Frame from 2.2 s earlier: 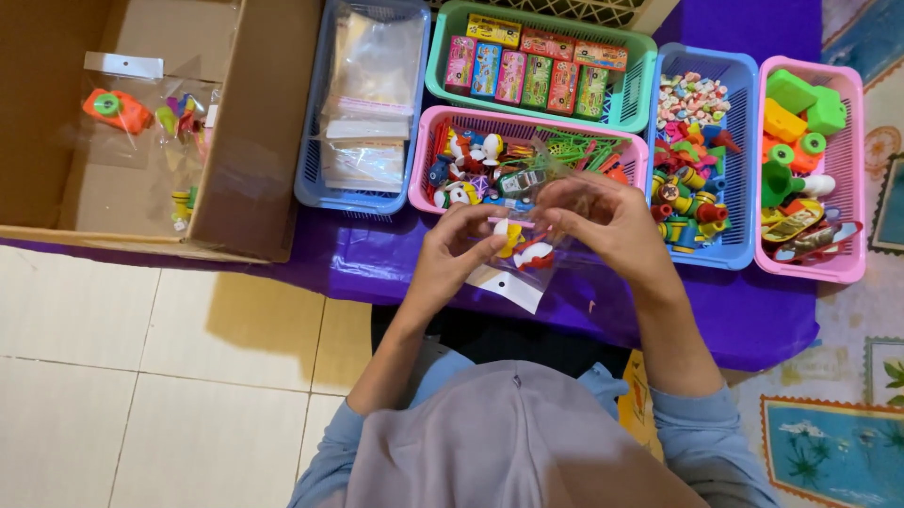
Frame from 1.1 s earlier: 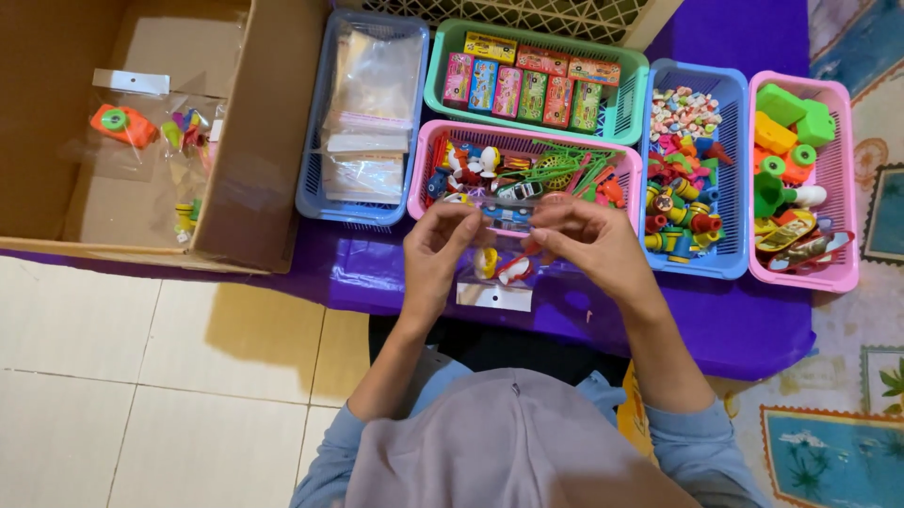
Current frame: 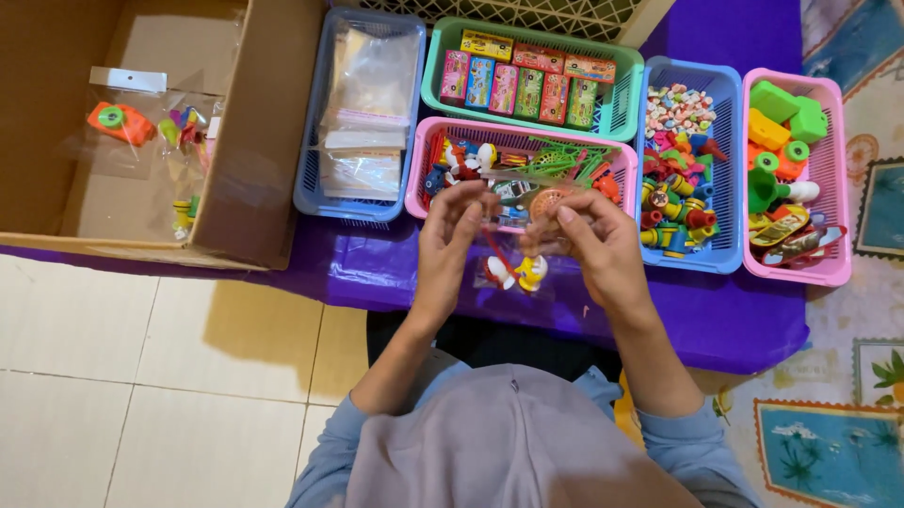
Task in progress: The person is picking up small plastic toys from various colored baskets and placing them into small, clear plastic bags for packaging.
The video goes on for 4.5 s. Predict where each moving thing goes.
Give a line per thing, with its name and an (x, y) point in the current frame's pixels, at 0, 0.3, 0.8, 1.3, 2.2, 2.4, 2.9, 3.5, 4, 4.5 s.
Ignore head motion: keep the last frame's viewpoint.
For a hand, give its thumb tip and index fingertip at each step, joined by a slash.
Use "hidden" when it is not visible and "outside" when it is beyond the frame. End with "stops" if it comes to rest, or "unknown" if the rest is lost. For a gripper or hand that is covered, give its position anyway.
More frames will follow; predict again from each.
clear plastic bag with small red and yellow toys: (511, 257) (496, 254) (506, 264) (506, 253) (491, 267) (478, 261) (450, 247) (467, 251) (484, 256) (486, 256)
left hand: (477, 205)/(480, 183) (481, 211)/(486, 205) (512, 238)/(521, 222) (497, 243)/(524, 226) (489, 241)/(515, 226) (479, 229)/(499, 213) (424, 203)/(435, 190) (437, 199)/(444, 188) (459, 202)/(466, 190) (459, 201)/(466, 190)
right hand: (565, 207)/(553, 207) (554, 214)/(582, 177) (525, 224)/(516, 223) (528, 230)/(520, 230) (557, 217)/(557, 219) (583, 214)/(585, 214) (636, 241)/(637, 236) (601, 254)/(600, 253) (576, 270)/(571, 264) (578, 268)/(573, 258)

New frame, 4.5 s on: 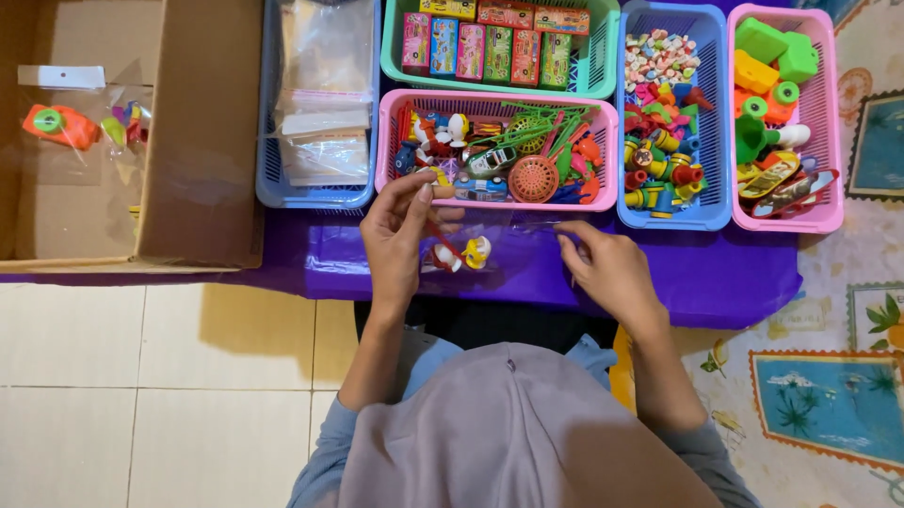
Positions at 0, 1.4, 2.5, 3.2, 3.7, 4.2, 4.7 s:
clear plastic bag with small red and yellow toys: (460, 243) (512, 229) (472, 218) (514, 259) (505, 258) stops
left hand: (426, 187)/(433, 174) (472, 192)/(474, 178) (411, 186)/(411, 170) (477, 199)/(482, 185) (489, 206)/(489, 193) stops
right hand: (562, 243)/(556, 232) (584, 235)/(579, 229) (606, 225)/(599, 225) (536, 223)/(533, 212) (530, 226)/(529, 200) (539, 205)/(532, 193) (536, 210)/(525, 194)

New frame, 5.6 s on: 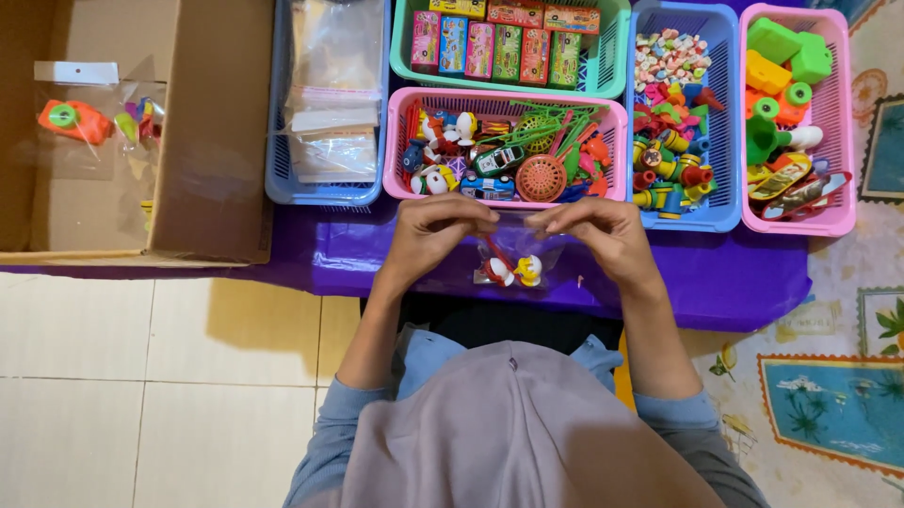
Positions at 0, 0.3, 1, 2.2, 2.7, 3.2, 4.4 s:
left hand: (485, 220)/(495, 223) (484, 223)/(495, 230) (482, 233)/(493, 241) (479, 234)/(488, 244) (479, 236)/(488, 244) (489, 227)/(495, 223) (501, 236)/(506, 235)
right hand: (558, 225)/(549, 230) (561, 227)/(552, 237) (565, 230)/(556, 246) (561, 233)/(550, 251) (564, 236)/(548, 244) (536, 229)/(548, 225) (518, 232)/(519, 233)

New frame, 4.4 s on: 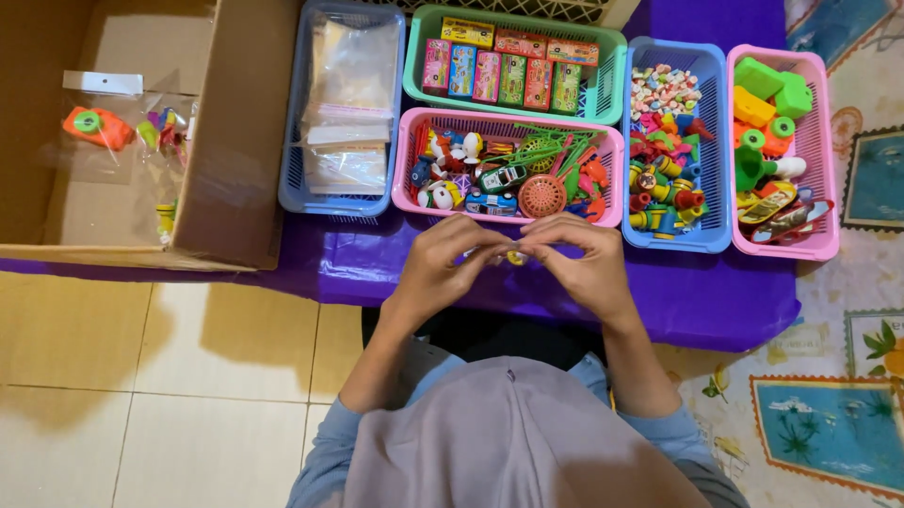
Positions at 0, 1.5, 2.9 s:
clear plastic bag with small red and yellow toys: (513, 254) (506, 260) (456, 266)
left hand: (507, 247)/(512, 245) (493, 250)/(501, 246) (435, 233)/(437, 228)
right hand: (523, 244)/(524, 246) (531, 243)/(519, 241) (489, 226)/(467, 230)

